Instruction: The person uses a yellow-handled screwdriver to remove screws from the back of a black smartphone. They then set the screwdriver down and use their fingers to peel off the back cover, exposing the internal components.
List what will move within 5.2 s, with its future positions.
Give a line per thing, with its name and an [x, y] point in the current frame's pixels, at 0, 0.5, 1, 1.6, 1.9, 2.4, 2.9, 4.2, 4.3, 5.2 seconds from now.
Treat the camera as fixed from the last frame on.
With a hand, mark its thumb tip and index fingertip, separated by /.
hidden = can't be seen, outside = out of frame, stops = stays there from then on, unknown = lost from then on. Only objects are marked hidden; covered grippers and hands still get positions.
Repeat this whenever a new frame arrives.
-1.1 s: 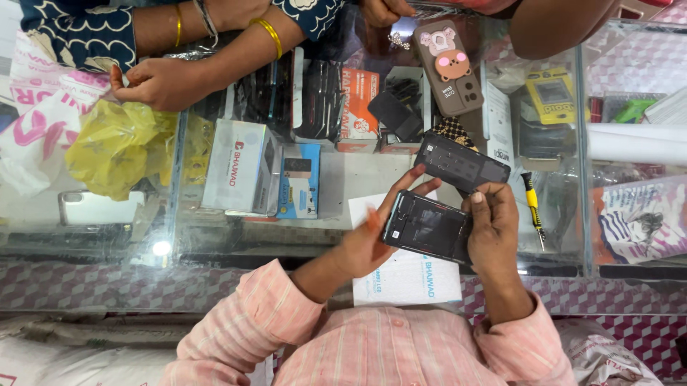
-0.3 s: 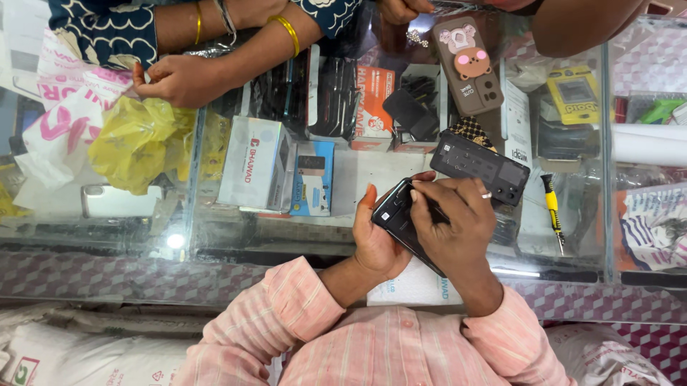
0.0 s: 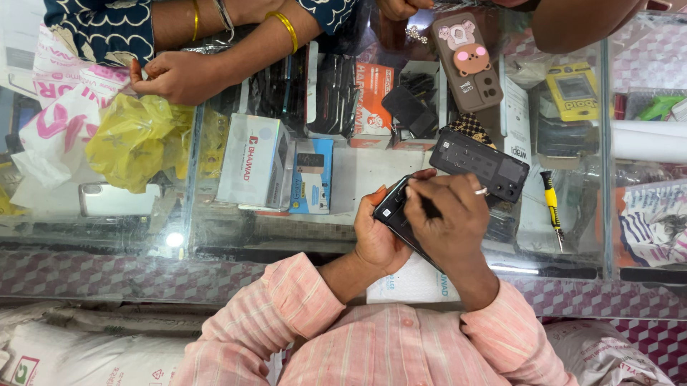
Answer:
black smartphone with exposed internals: [416, 222] [417, 222] [420, 222] [419, 222] [419, 223] [415, 207] [451, 232] [432, 197] [431, 198] [420, 214]
left hand: [379, 186]/[429, 174] [381, 189]/[430, 177] [383, 186]/[425, 176] [382, 187]/[427, 179] [382, 188]/[423, 179] [358, 181]/[408, 154] [436, 205]/[479, 214] [417, 194]/[448, 184] [415, 192]/[444, 174] [403, 184]/[434, 203]
right hand: [408, 191]/[413, 186] [404, 196]/[410, 192] [408, 190]/[413, 187] [404, 196]/[409, 191] [410, 193]/[416, 188] [479, 205]/[483, 201] [518, 193]/[521, 189] [403, 230]/[407, 221] [411, 222]/[415, 215] [417, 218]/[421, 213]

